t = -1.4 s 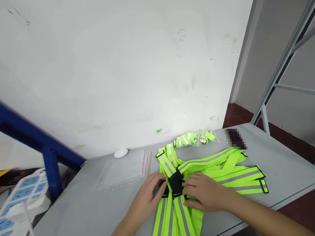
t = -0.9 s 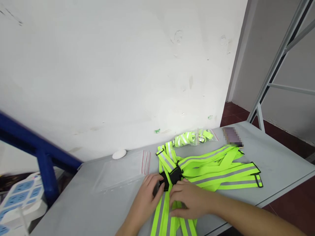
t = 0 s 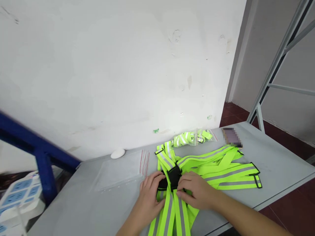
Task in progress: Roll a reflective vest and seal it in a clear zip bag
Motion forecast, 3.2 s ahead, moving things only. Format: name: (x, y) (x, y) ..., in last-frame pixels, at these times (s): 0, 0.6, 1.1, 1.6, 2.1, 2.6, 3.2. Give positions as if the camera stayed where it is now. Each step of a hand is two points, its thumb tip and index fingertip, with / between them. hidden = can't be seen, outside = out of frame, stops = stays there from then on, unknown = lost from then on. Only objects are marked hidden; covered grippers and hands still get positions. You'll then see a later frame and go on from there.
neon yellow reflective strap vest: (186, 177) (188, 181) (184, 182) (188, 178) (189, 181) (181, 185) (186, 184)
left hand: (165, 193)/(167, 178) (165, 199)/(175, 190) (158, 205)/(176, 187) (182, 172)/(182, 174) (188, 193)/(188, 188) (160, 170)/(163, 176) (184, 193)/(184, 180)
right hand: (177, 196)/(177, 196) outside/(173, 211) (175, 212)/(176, 218) (181, 153)/(176, 150) (172, 167)/(173, 166) (167, 159)/(170, 162) (175, 162)/(175, 166)

